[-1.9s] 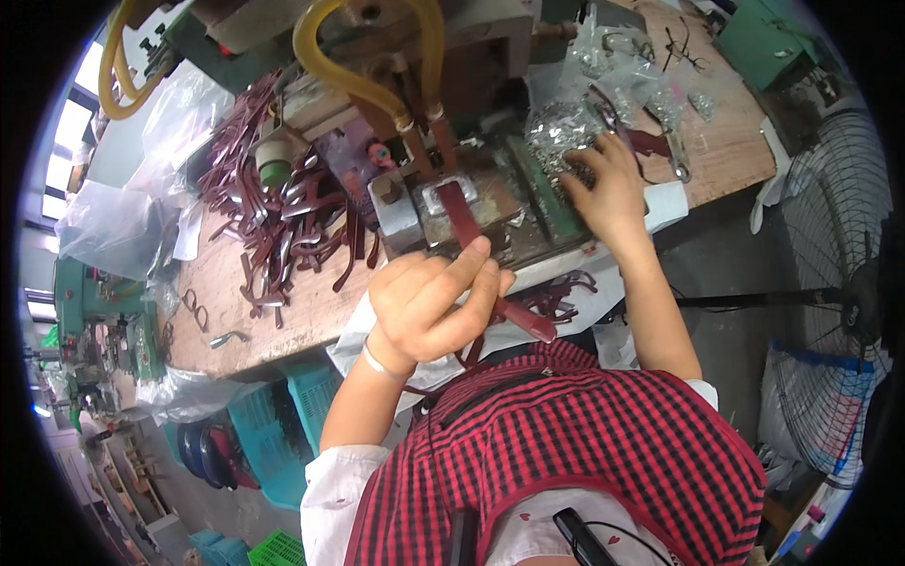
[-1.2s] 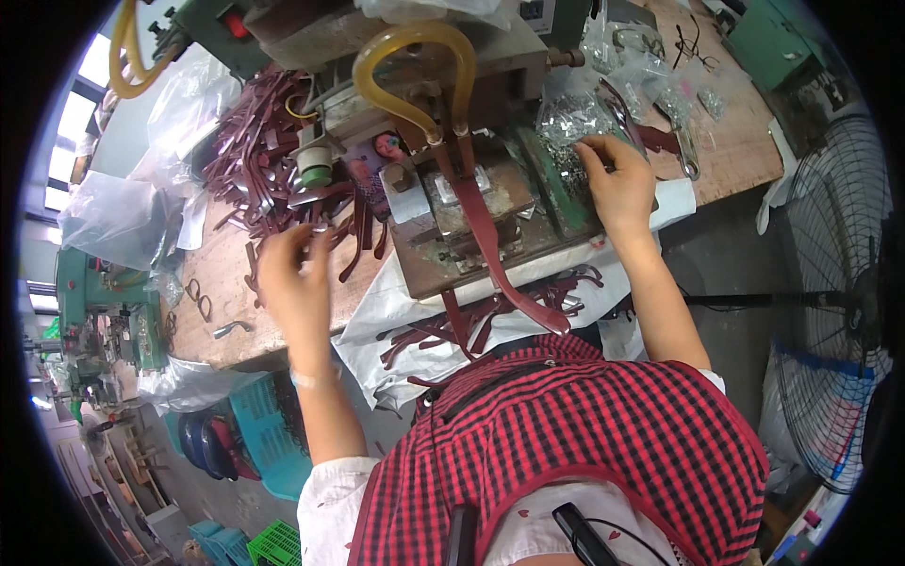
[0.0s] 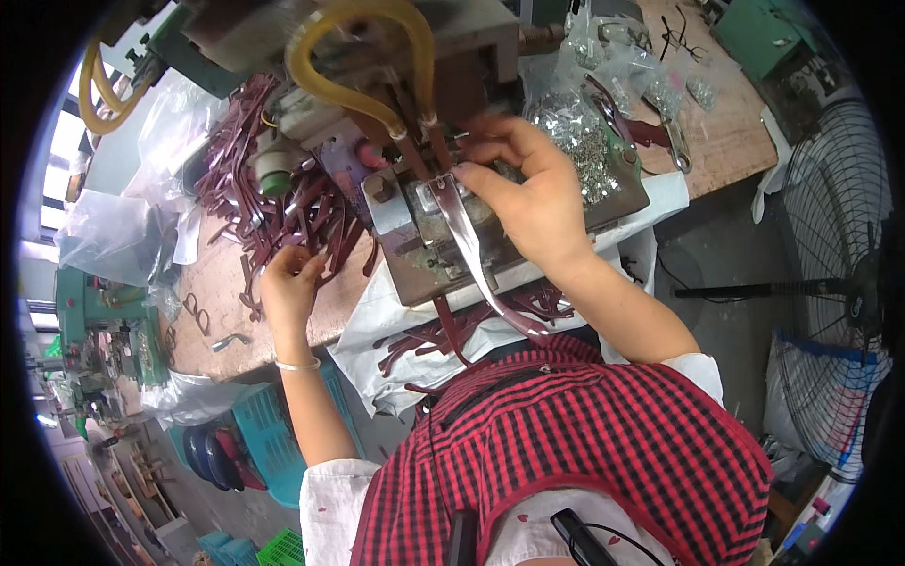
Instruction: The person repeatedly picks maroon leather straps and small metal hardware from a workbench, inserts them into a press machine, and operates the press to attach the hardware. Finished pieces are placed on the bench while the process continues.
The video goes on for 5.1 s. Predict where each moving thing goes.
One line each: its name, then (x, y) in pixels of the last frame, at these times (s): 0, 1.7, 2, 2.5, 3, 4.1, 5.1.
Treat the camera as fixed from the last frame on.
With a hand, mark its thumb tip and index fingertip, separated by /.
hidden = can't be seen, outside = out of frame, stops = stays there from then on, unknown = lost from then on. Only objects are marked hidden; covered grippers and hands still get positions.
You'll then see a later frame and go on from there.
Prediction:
maroon strap: (300, 259) hidden hidden (333, 197) (449, 177) (510, 245) (510, 245)
left hand: (315, 256)/(306, 259) (321, 192)/(309, 185) (310, 213)/(309, 198) (322, 201)/(336, 206) (429, 219)/(427, 210) (369, 355)/(365, 373) (288, 270)/(284, 260)
right hand: (464, 173)/(469, 132) (585, 127)/(591, 121) (609, 150)/(612, 141) (496, 144)/(508, 103) (502, 189)/(504, 111) (568, 88)/(572, 83) (590, 129)/(589, 118)

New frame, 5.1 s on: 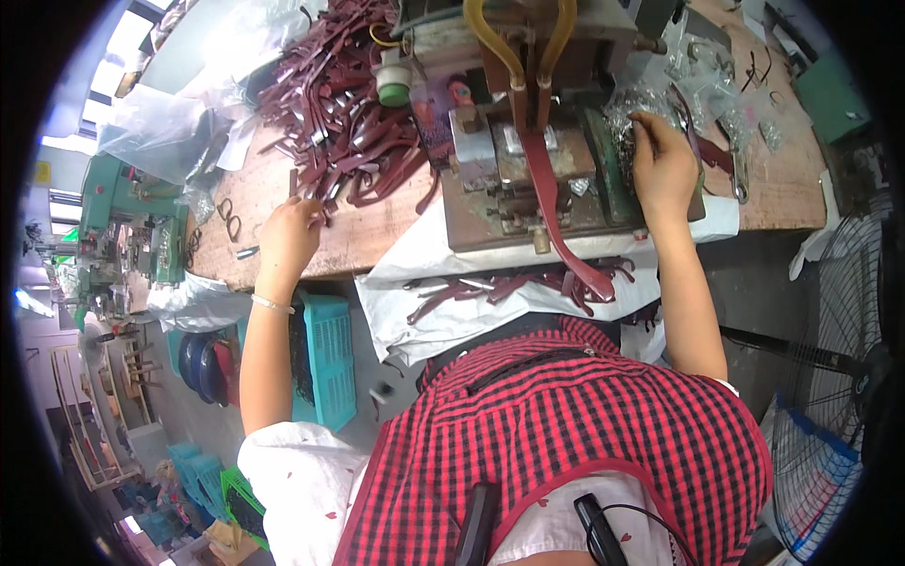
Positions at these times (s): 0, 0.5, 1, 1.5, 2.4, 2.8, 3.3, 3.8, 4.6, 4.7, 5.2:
maroon strap: (300, 198) (303, 160) (372, 107) (547, 206) (547, 217) (547, 217) (547, 217) (547, 217) hidden hidden hidden
maroon strap: hidden hidden hidden hidden hidden hidden (316, 117) (378, 153) (548, 224) stops
maroon strap: hidden hidden hidden hidden hidden hidden hidden hidden (329, 274) (329, 274) (274, 249)
left hand: (317, 223)/(314, 214) (312, 164)/(308, 134) (376, 121)/(433, 119) (533, 179)/(560, 207) (325, 96)/(273, 80) (327, 99)/(313, 110) (318, 126)/(310, 129) (309, 214)/(317, 173) (559, 235)/(560, 213) (496, 233)/(495, 207) (271, 213)/(270, 209)
right hand: (639, 126)/(639, 116) (544, 128)/(548, 92) (551, 166)/(563, 85) (660, 144)/(667, 139) (648, 149)/(647, 140) (652, 156)/(655, 147) (564, 119)/(571, 95) (533, 125)/(542, 88) (651, 141)/(653, 134) (664, 145)/(665, 138) (651, 130)/(653, 120)

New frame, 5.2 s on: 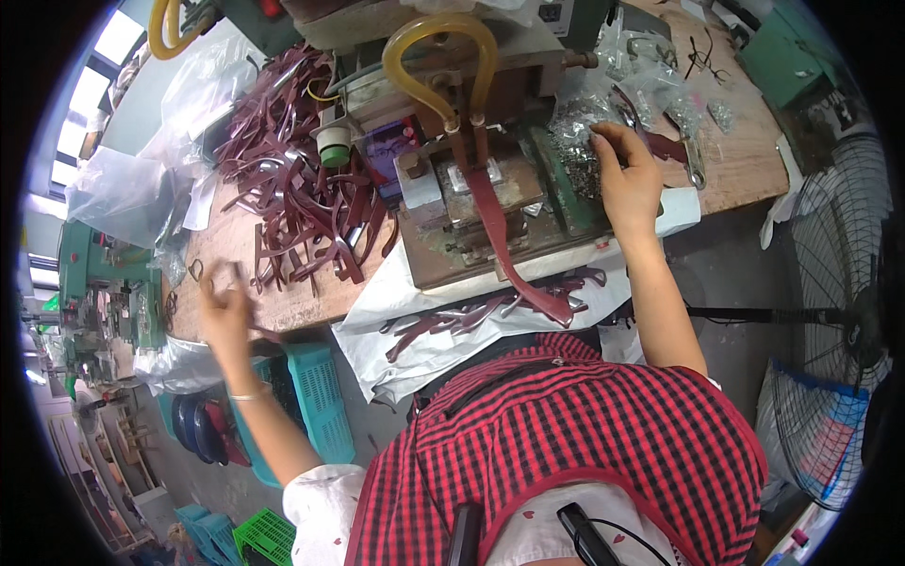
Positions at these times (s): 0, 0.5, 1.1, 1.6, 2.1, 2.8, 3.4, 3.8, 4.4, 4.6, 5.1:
maroon strap: (247, 314) (275, 218) (288, 226) (496, 249) (500, 256) (500, 256) (500, 256) hidden hidden hidden hidden
maroon strap: hidden hidden hidden hidden hidden (254, 186) (314, 219) (320, 244) (495, 244) (504, 250) (502, 256)
left hand: (239, 279)/(238, 275) (285, 215)/(263, 210) (269, 226)/(273, 218) (504, 247)/(498, 247) (305, 250)/(297, 236) (267, 184)/(263, 184) (309, 219)/(323, 225) (302, 249)/(310, 230) (511, 250)/(508, 241) (484, 262)/(483, 247) (219, 172)/(187, 174)
right hand: (597, 139)/(597, 128) (647, 197)/(646, 184) (471, 164)/(482, 113) (591, 169)/(595, 154) (635, 156)/(628, 148) (583, 147)/(581, 138) (483, 163)/(491, 124) (475, 173)/(487, 118) (587, 160)/(592, 151) (606, 153)/(609, 143) (598, 152)/(597, 144)

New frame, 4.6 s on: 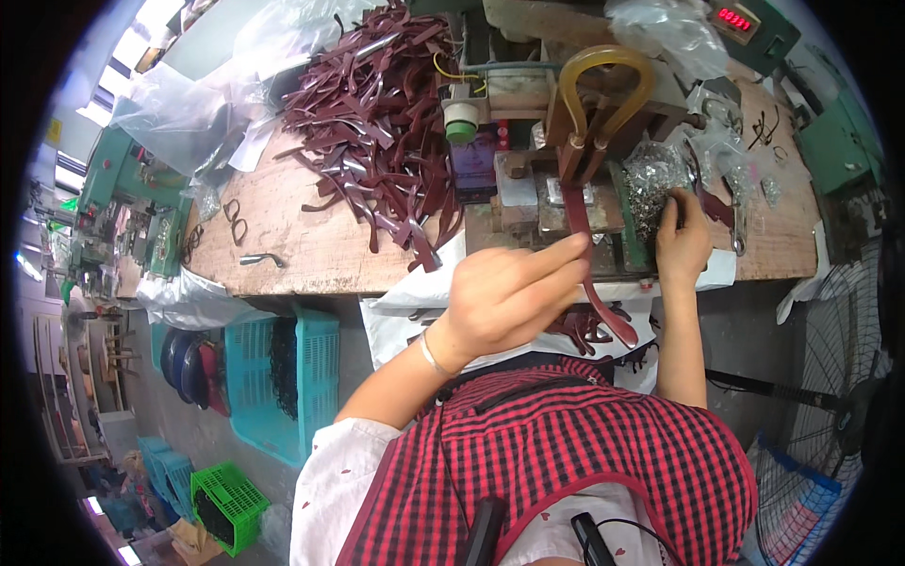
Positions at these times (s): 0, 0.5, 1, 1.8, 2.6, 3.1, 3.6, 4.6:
maroon strap: hidden hidden (400, 232) (362, 175) (565, 267) (572, 273) (572, 273) hidden
maroon strap: hidden hidden hidden hidden hidden hidden (385, 213) (479, 208)
left hand: (558, 272)/(566, 258) (308, 109)/(271, 100) (401, 218)/(391, 216) (381, 164)/(404, 154) (586, 270)/(580, 268) (382, 191)/(381, 176) (386, 205)/(378, 204) (481, 245)/(479, 229)
right hand: (672, 201)/(676, 192) (666, 198)/(666, 191) (687, 233)/(690, 222) (577, 175)/(589, 138) (638, 206)/(644, 193) (662, 180)/(663, 172) (642, 183)/(644, 174) (582, 201)/(598, 151)

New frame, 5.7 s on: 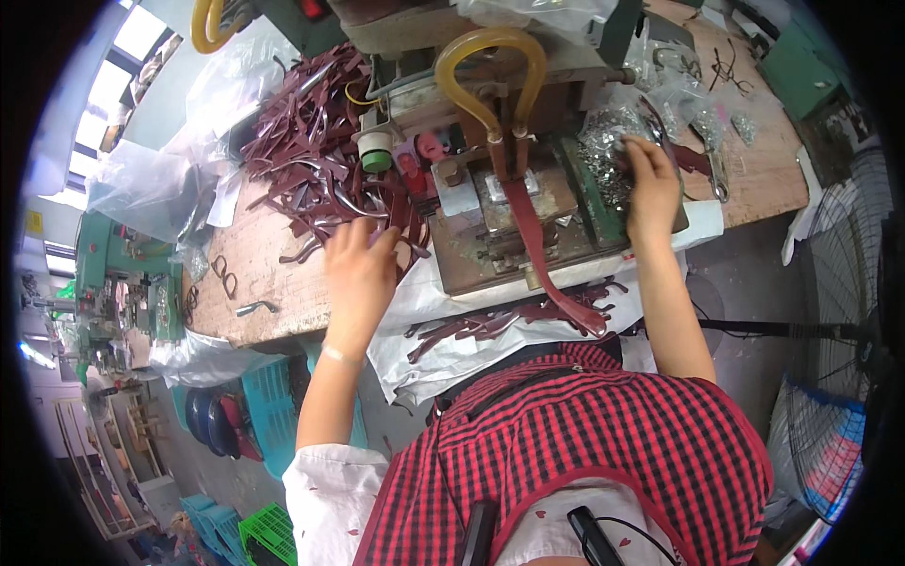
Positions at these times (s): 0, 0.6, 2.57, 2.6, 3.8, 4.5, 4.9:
maroon strap: hidden (302, 196) (487, 335) stops
maroon strap: hidden hidden hidden hidden (345, 212) (290, 183) (506, 268)
left hand: (384, 250)/(391, 231) (308, 204)/(302, 200) (418, 316)/(415, 302) (374, 318)/(372, 307) (346, 217)/(351, 213) (304, 162)/(331, 146) (517, 246)/(517, 241)
right hand: (630, 146)/(625, 138) (659, 202)/(662, 191) (640, 178)/(644, 177) (652, 181)/(656, 183) (540, 156)/(536, 145) (510, 166)/(523, 132) (563, 170)/(563, 115)

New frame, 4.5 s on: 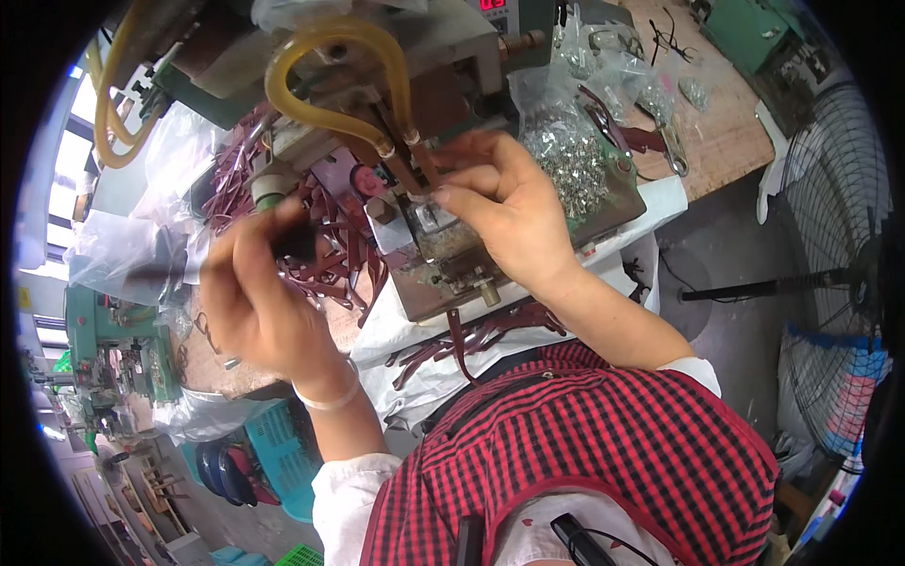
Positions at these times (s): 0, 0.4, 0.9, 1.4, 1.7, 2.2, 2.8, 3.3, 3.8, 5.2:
maroon strap: (233, 255) (452, 295) (491, 279) (486, 281) (486, 281) (486, 281) hidden hidden hidden hidden
maroon strap: hidden hidden hidden hidden (209, 215) (269, 262) (286, 311) (471, 277) (477, 292) (477, 292)
left hand: (237, 237)/(261, 214) (456, 273)/(452, 270) (490, 281)/(484, 266) (316, 233)/(318, 218) (203, 200)/(202, 201) (279, 253)/(282, 251) (271, 313)/(267, 299) (495, 275)/(483, 275) (372, 241)/(316, 222) (281, 266)/(294, 256)
right hand: (439, 193)/(449, 155) (494, 185)/(486, 128) (578, 191)/(581, 178) (566, 162)/(571, 155) (574, 162)/(578, 158) (601, 194)/(597, 182) (438, 197)/(443, 147) (566, 175)/(568, 157) (578, 158)/(579, 151) (460, 197)/(468, 157)

